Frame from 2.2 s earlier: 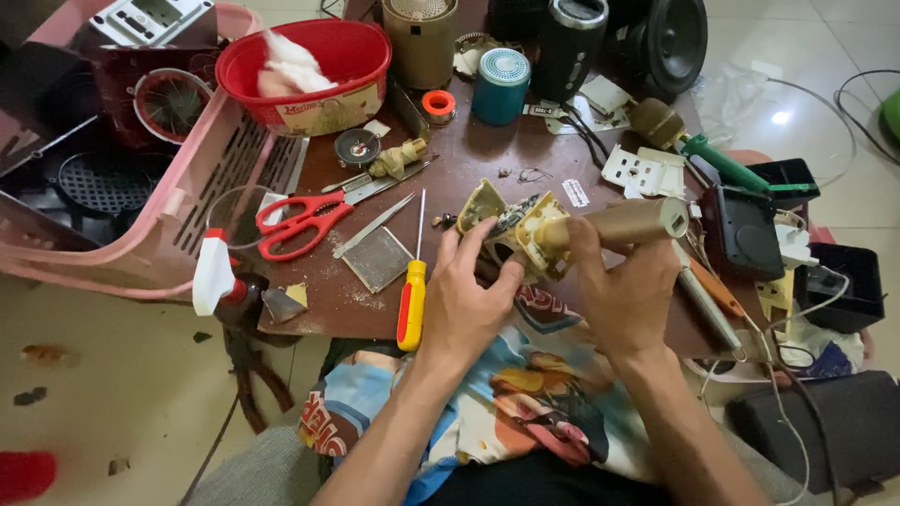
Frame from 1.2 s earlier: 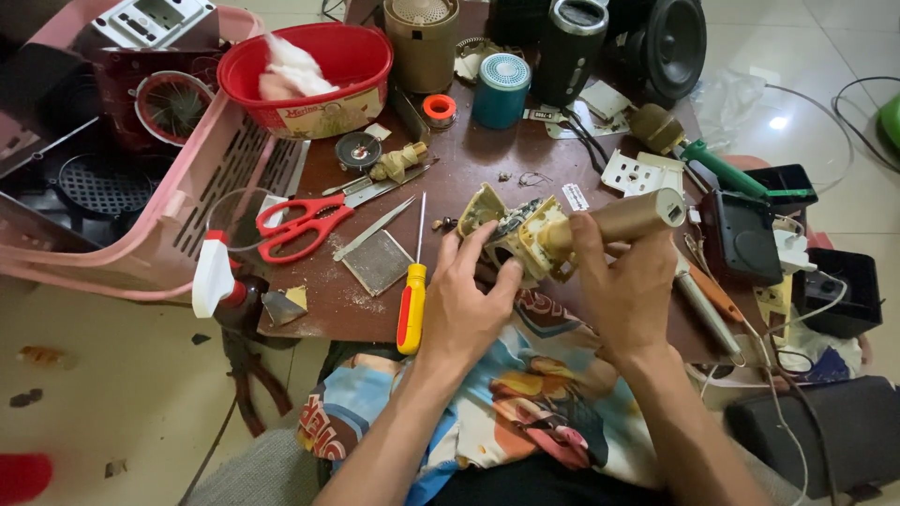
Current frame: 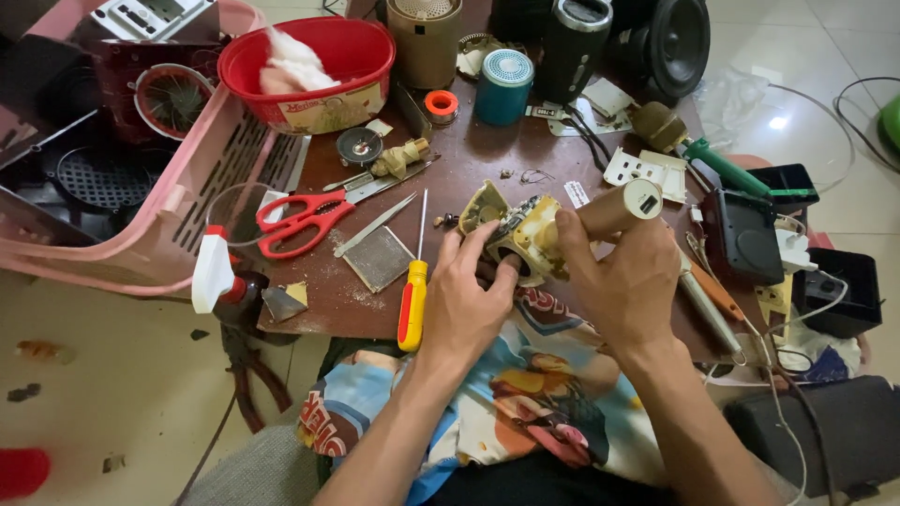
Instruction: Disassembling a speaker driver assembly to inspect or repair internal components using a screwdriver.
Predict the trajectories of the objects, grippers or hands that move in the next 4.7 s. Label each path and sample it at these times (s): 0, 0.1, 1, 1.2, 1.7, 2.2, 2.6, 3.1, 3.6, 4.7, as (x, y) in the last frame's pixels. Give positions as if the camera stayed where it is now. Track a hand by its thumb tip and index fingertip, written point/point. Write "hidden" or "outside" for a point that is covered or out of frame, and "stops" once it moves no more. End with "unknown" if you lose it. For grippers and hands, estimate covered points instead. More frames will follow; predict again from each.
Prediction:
gold microphone speaker assembly: (560, 231) (560, 231) (581, 236) (578, 229) (579, 222) (581, 222) (588, 226) (581, 223) (567, 223) (565, 227)
left hand: (511, 268)/(499, 224) (510, 267)/(500, 224) (515, 265)/(505, 238) (514, 266)/(506, 239) (512, 267)/(506, 241) (508, 264)/(501, 242) (554, 276)/(550, 232) (551, 282)/(545, 235) (530, 276)/(524, 224) (540, 269)/(535, 226)
right hand: (566, 215)/(593, 210) (567, 219)/(596, 213) (620, 201)/(648, 206) (602, 197)/(633, 196) (577, 211)/(598, 209) (592, 199)/(608, 204) (621, 171)/(629, 196) (589, 230)/(617, 201) (567, 226)/(596, 190) (549, 263)/(587, 202)

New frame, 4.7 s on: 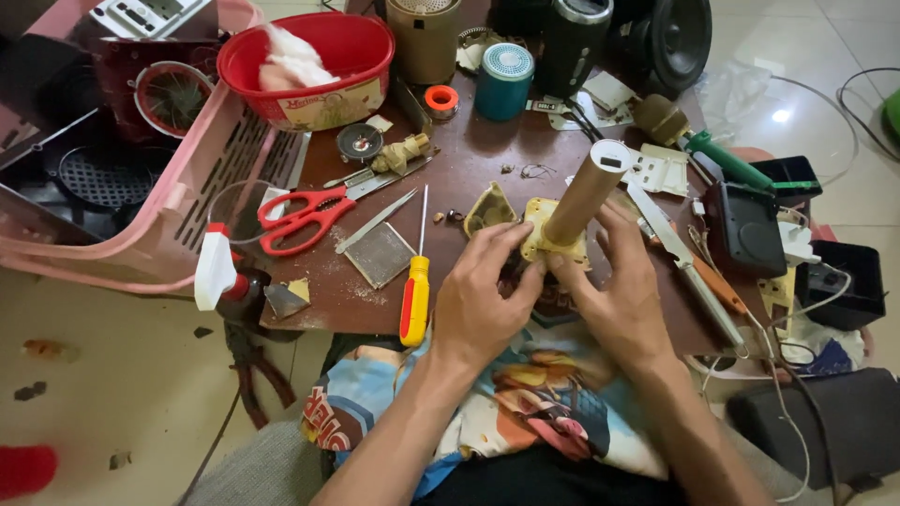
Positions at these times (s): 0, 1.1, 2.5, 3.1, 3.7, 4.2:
right hand: (550, 259)/(587, 197) (549, 273)/(581, 202) (555, 261)/(590, 206) (564, 253)/(592, 203) (538, 270)/(560, 211) (547, 271)/(556, 202)

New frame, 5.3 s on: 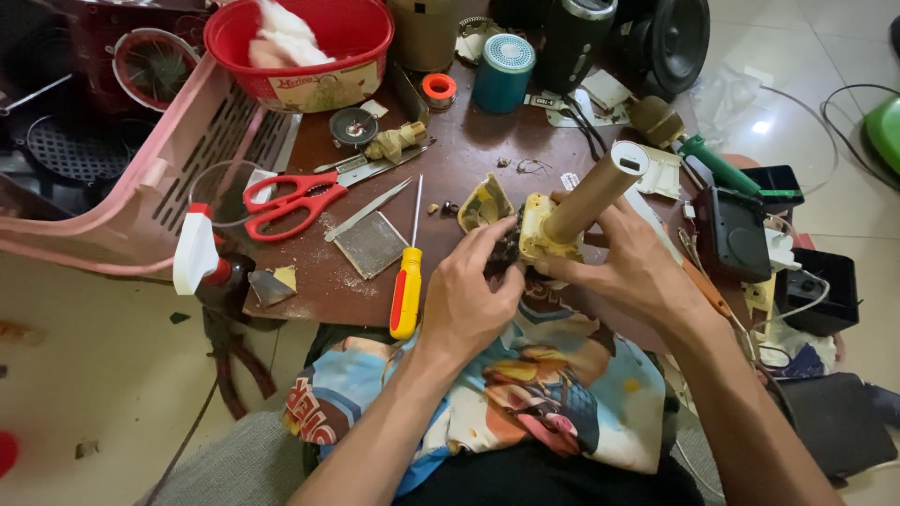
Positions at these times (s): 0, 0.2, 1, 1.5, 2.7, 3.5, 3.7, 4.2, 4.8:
left hand: (516, 271)/(520, 217) (511, 271)/(519, 219) (529, 255)/(532, 214) (539, 257)/(536, 219) (548, 249)/(544, 210) (550, 249)/(545, 211) (546, 247)/(545, 211) (542, 248)/(541, 215) (541, 246)/(539, 215)
right hand: (537, 271)/(552, 201) (537, 270)/(552, 197) (531, 282)/(544, 199) (542, 268)/(573, 199) (550, 255)/(589, 183) (546, 256)/(591, 185) (544, 256)/(583, 188) (542, 258)/(597, 183) (541, 260)/(576, 197)

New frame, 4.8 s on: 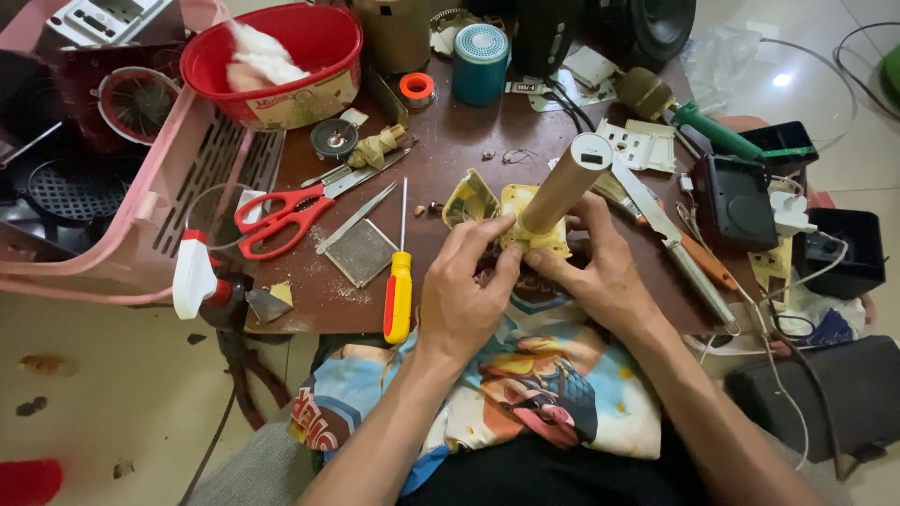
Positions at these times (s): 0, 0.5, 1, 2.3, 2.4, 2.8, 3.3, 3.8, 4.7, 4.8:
gold square housing cover: (470, 198) (470, 198) (470, 198) (470, 198) (470, 198) (466, 203) (497, 220) (494, 224) (501, 224) (501, 225)
left hand: (518, 245)/(515, 214) (516, 243)/(515, 216) (510, 242)/(512, 211) (510, 243)/(510, 202) (511, 243)/(508, 203) (484, 234)/(464, 210) (486, 254)/(486, 229) (484, 271)/(488, 239) (497, 281)/(495, 224) (500, 280)/(499, 225)

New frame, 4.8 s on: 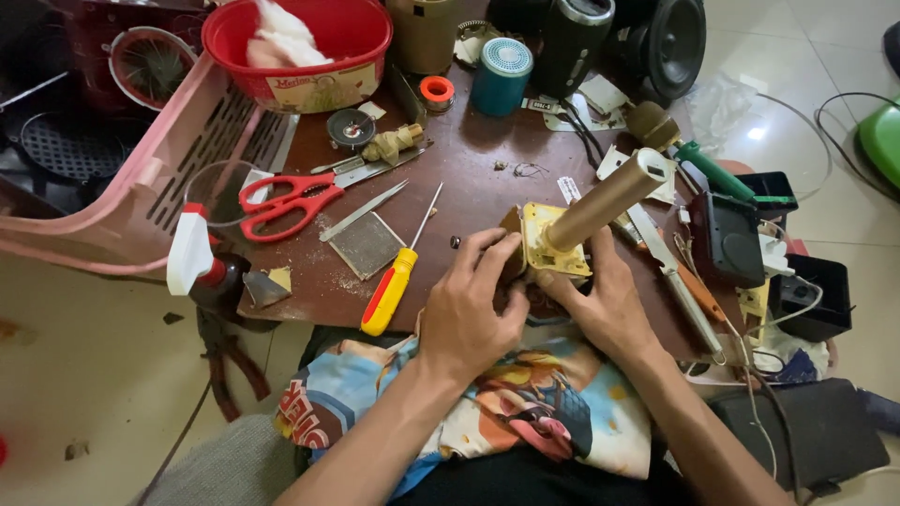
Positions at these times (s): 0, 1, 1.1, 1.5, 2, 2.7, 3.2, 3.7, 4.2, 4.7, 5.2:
gold microphone speaker assembly: (565, 231) (577, 236) (576, 236) (577, 236) (579, 238) (582, 237) (581, 237) (572, 222) (569, 220) stops
gold square housing cover: (512, 233) (510, 235) (509, 235) (509, 238) (485, 233) (483, 232) (484, 226) (483, 221) (484, 219) (480, 222) (482, 211)
white charging cable: (735, 339) (735, 339) (735, 339) (735, 339) (735, 339) (735, 339) (735, 339) (735, 339) (695, 375) (685, 376) (681, 384)
left hand: (514, 288)/(521, 233) (512, 283)/(516, 235) (513, 283)/(514, 235) (518, 282)/(518, 230) (489, 258)/(476, 209) (490, 256)/(474, 205) (488, 254)/(472, 205) (495, 255)/(469, 194) (496, 253)/(469, 197) (492, 255)/(466, 201) (501, 257)/(494, 219)
right hand: (539, 278)/(573, 216) (567, 267)/(585, 215) (567, 267)/(584, 216) (560, 266)/(583, 219) (558, 259)/(598, 236) (582, 259)/(588, 242) (580, 243)/(578, 239) (593, 213)/(572, 226) (695, 223)/(704, 227) (675, 232)/(688, 241) (715, 207)/(728, 214)

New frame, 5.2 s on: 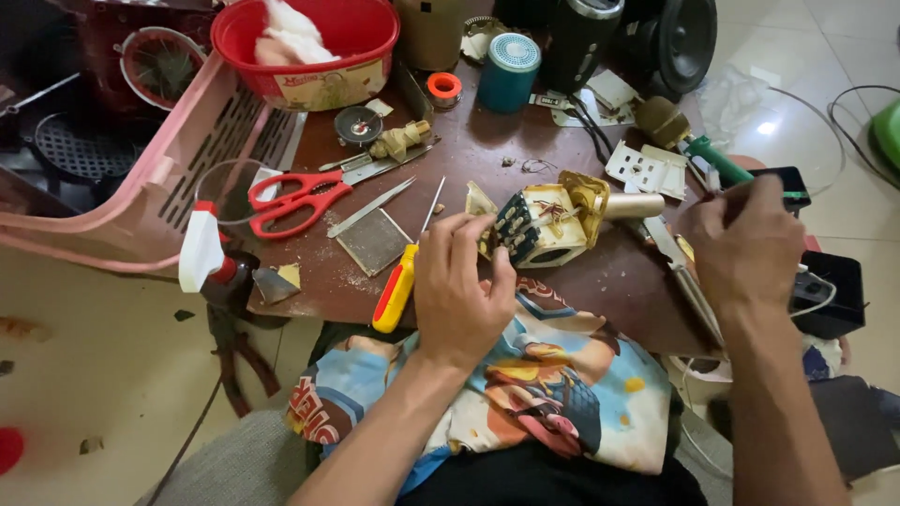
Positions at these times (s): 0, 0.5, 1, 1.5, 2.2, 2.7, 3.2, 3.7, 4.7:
gold microphone speaker assembly: (565, 221) (549, 223) (544, 220) (543, 216) (569, 217) (570, 220) (570, 222) (572, 224) (570, 209)
white charging cable: (686, 379) (759, 381) (751, 373) (750, 349) (774, 333) (751, 313) stops
left hand: (499, 252)/(491, 215) (547, 263)/(501, 200) (538, 259)/(510, 203) (538, 259)/(511, 203) (540, 261)/(515, 204) (547, 261)/(516, 209) (548, 272)/(517, 209) (550, 267)/(519, 212) (535, 269)/(517, 210)
right hand: (719, 199)/(732, 207) (569, 232)/(575, 231) (560, 231)/(553, 213) (556, 229)/(551, 214) (693, 243)/(699, 239) (599, 245)/(599, 232) (608, 200)/(594, 216) (608, 206)/(602, 223) (577, 215)/(624, 173)

